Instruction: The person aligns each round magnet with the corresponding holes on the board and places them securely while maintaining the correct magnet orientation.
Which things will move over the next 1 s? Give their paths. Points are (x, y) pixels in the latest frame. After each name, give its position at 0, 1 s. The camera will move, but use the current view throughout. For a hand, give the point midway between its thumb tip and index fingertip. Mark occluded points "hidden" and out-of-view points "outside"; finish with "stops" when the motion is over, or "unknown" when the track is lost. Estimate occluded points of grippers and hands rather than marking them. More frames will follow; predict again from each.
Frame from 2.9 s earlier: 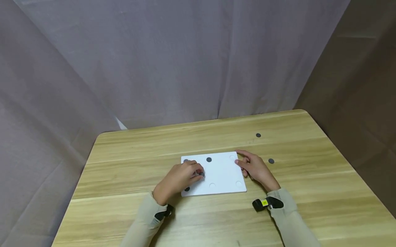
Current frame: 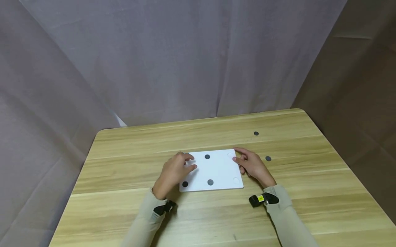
left hand: (202, 163) (193, 159)

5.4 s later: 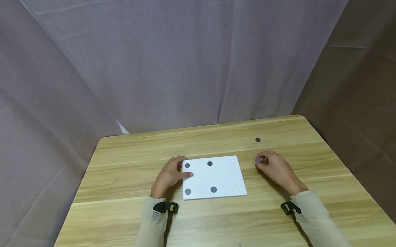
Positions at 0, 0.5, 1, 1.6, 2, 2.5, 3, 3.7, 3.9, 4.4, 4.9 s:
round dark gray magnet: (258, 160) (254, 158) (247, 158) (240, 157) (237, 157) (234, 159) stops
right hand: (262, 160) (257, 158) (252, 157) (245, 158) (242, 158) (239, 160) (238, 160) (238, 160) (239, 159) (250, 152) (259, 144)

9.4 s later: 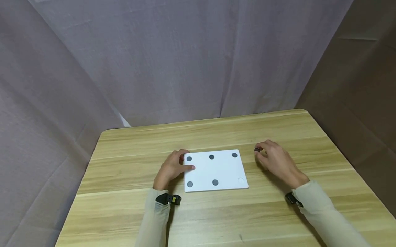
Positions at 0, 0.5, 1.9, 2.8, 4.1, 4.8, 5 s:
round dark gray magnet: (257, 150) (257, 155) (245, 169) (241, 178) (240, 181) stops
right hand: (262, 150) (261, 155) (250, 169) (247, 179) (245, 175) stops

